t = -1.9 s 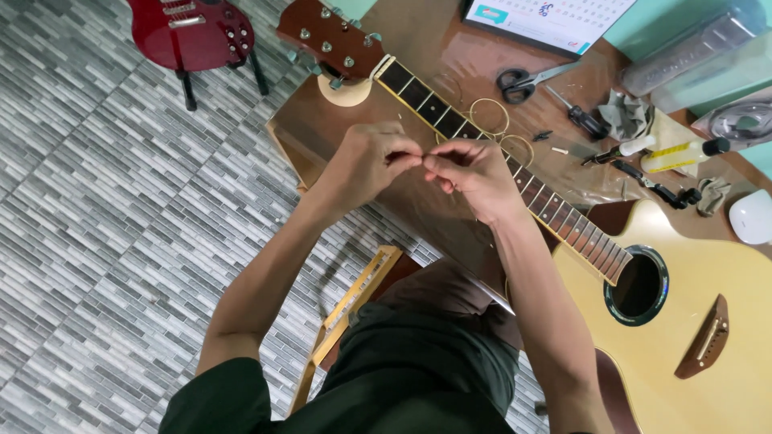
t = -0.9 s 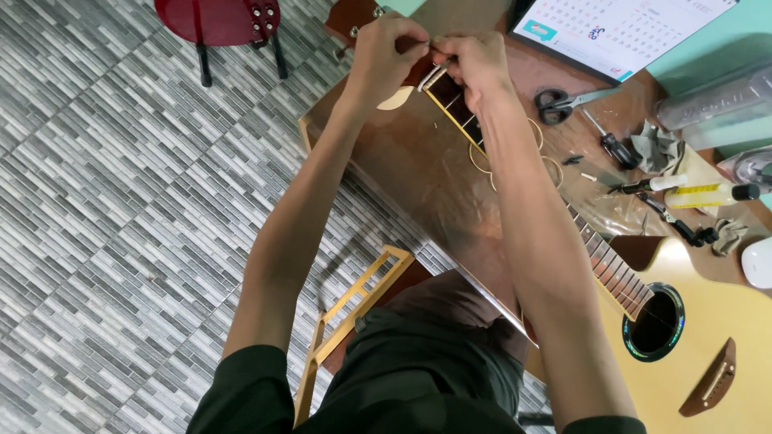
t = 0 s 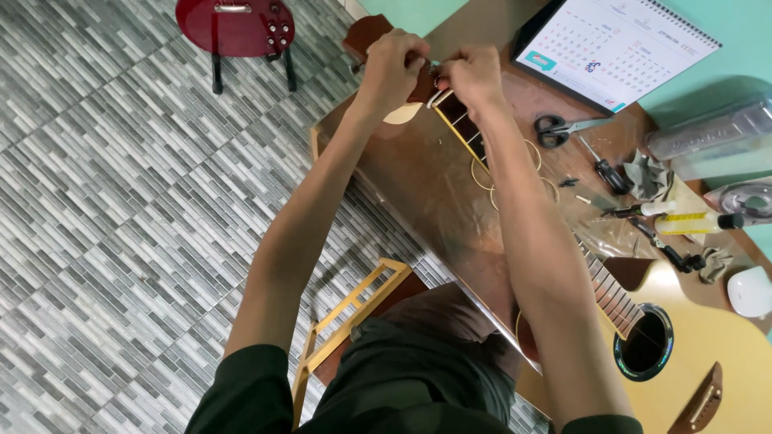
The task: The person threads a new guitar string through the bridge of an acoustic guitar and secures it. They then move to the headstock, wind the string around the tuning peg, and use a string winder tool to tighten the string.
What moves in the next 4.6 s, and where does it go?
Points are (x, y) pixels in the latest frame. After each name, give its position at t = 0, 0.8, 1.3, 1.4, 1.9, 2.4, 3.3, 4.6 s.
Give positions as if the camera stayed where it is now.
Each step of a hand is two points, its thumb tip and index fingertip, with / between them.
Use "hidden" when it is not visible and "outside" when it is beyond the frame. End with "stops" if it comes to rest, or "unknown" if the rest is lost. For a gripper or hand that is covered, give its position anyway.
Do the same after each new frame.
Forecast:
left hand: (417, 58)/(426, 57) (417, 64)/(429, 66) (416, 65)/(426, 69) (415, 65)/(425, 71) (414, 67)/(408, 72) (422, 62)/(427, 61) (419, 61)/(427, 58) (395, 10)/(393, 14)
right hand: (441, 72)/(436, 72) (445, 79)/(443, 79) (446, 77)/(436, 79) (446, 80)/(436, 82) (452, 68)/(451, 77) (429, 68)/(426, 76) (449, 66)/(437, 55) (464, 80)/(455, 79)

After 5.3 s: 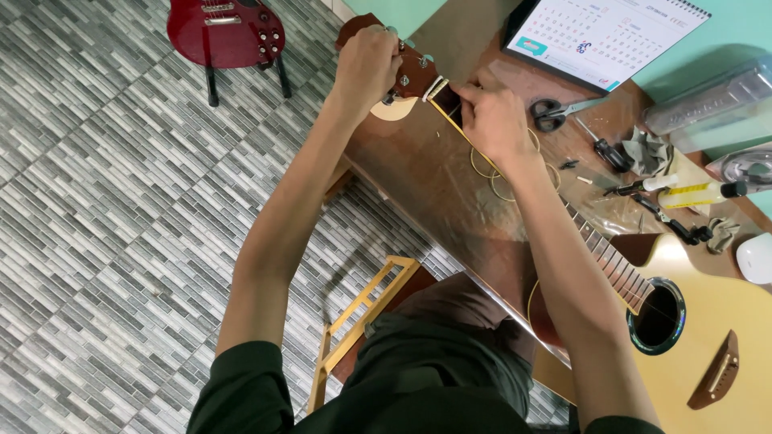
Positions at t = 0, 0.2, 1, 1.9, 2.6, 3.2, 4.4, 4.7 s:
black string winder: (671, 223) (671, 223) (671, 223) (652, 227) outside (489, 405) (456, 393) (470, 402)
thin guitar string: (427, 65) (430, 66) (466, 81) (408, 77) stops
left hand: (395, 59)/(381, 65) (399, 57)/(392, 69) (448, 77)/(444, 80) (394, 71)/(389, 76) (392, 72)/(387, 80) (390, 75)/(383, 80) (395, 77)/(389, 87) (393, 77)/(389, 84)
right hand: (470, 99)/(451, 87) (471, 96)/(466, 86) outside (711, 238)/(711, 248) outside (511, 420)/(509, 400) (481, 395)/(474, 406) (480, 416)/(462, 413)

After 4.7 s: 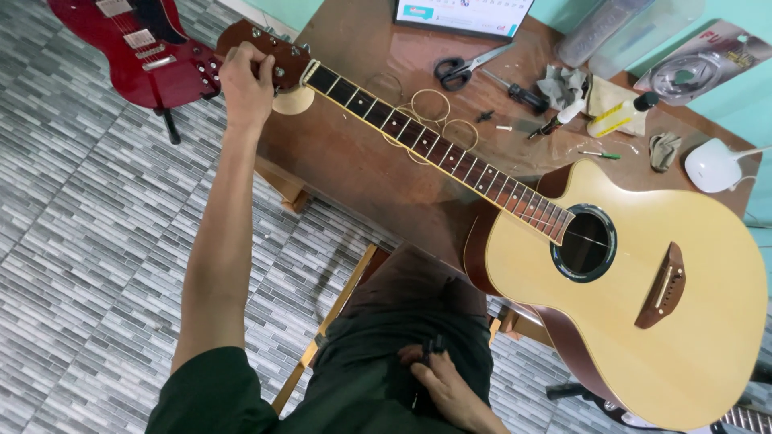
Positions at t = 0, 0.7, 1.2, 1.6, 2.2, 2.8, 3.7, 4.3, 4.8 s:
black string winder: (429, 357) (479, 350) (472, 147) (350, 31) (310, 16) (315, 21) (298, 31) (308, 38) (316, 49)
right hand: (417, 362)/(403, 364) (472, 351)/(483, 311) (464, 155)/(464, 145) (356, 43)/(351, 32) (307, 17)/(300, 6) (307, 12)/(311, 7) (269, 2)/(292, 8) (315, 29)/(297, 13) (324, 47)/(307, 32)

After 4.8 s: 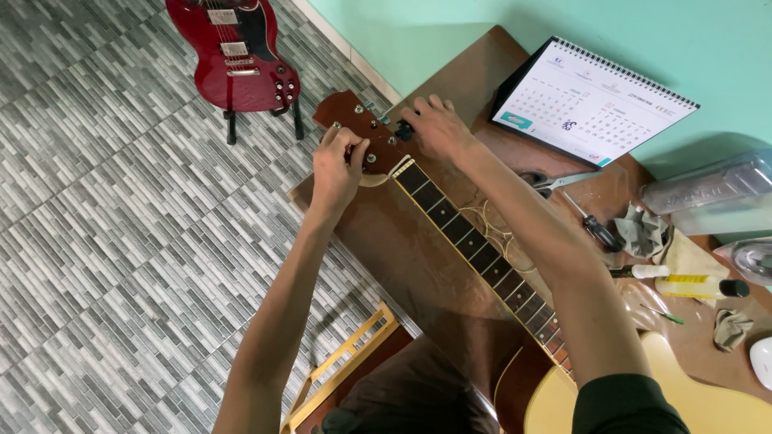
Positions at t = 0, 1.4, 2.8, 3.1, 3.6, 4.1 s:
black string winder: (405, 129) (445, 97) (406, 193) (401, 197) (397, 200) (400, 210)
acoustic guitar: (567, 364) (567, 364) outside outside (555, 427) (564, 421)
round cream neck support: (374, 178) (374, 178) (350, 160) (346, 171) (376, 201) (382, 208)
thin guitar string: (379, 141) (382, 140) (398, 150) (394, 157) (389, 162) (387, 165)
left hand: (367, 140)/(360, 147) (370, 140)/(362, 143) (376, 178)/(325, 149) (371, 190)/(321, 163) (394, 222)/(349, 191) (337, 219)/(328, 196)
right hand: (416, 132)/(404, 116) (443, 113)/(447, 125) (409, 202)/(400, 158) (407, 206)/(396, 165) (399, 207)/(390, 167) (402, 219)/(388, 170)

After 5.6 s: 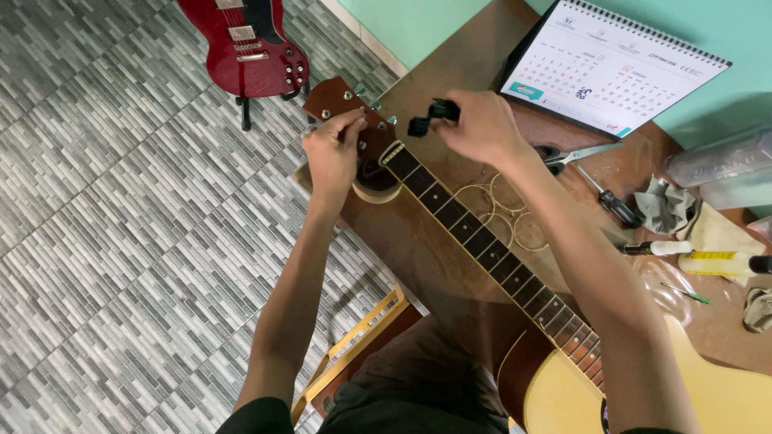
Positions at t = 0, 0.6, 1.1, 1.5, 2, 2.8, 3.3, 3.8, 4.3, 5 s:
black string winder: (437, 115) (410, 108) (406, 126) (390, 103) (393, 110) (406, 131) (408, 135) (408, 131) (405, 129) (395, 98)
left hand: (360, 120)/(365, 113) (368, 126)/(368, 132) (370, 129)/(369, 129) (368, 130)/(368, 131) (368, 132)/(370, 136) (368, 131)/(368, 135) (369, 134)/(368, 132) (368, 134)/(369, 131) (366, 130)/(367, 129) (379, 111)/(378, 112)
right hand: (438, 134)/(448, 126) (431, 111)/(417, 90) (430, 138)/(429, 131) (394, 82)/(397, 86) (407, 93)/(407, 102) (423, 114)/(415, 121) (422, 131)/(423, 130) (421, 128)/(426, 128) (422, 122)/(426, 129) (407, 86)/(408, 90)

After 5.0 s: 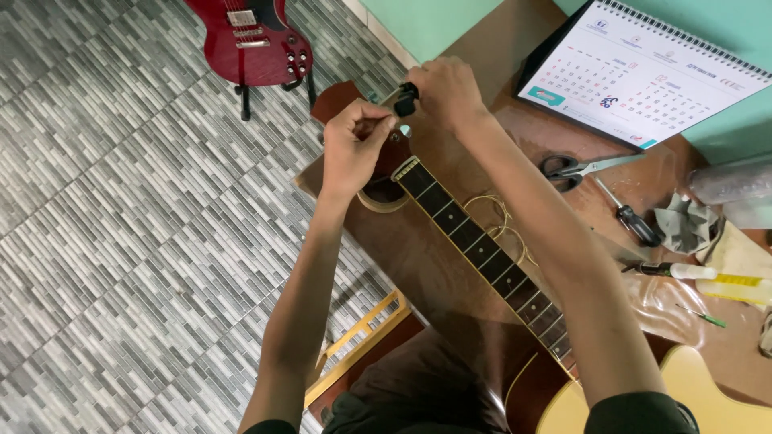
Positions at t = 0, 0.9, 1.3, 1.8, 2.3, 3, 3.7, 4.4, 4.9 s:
black string winder: (407, 98) (430, 119) (415, 110) (417, 122) (418, 121) (413, 121) (411, 112) (411, 112) (421, 133)
thin guitar string: (394, 118) (380, 118) (382, 118) (383, 115) (391, 113) (396, 115) (395, 116) (391, 119) (393, 139)
left hand: (392, 118)/(392, 119) (374, 117)/(377, 121) (376, 118)/(378, 120) (378, 115)/(380, 118) (389, 114)/(390, 111) (395, 114)/(396, 114) (394, 115)/(395, 116) (386, 124)/(391, 112) (375, 149)/(389, 151)
right hand: (421, 85)/(422, 90) (443, 97)/(430, 100) (430, 89)/(422, 95) (428, 109)/(430, 113) (431, 103)/(435, 111) (426, 120)/(435, 119) (431, 90)/(432, 104) (433, 89)/(427, 96) (441, 114)/(444, 129)

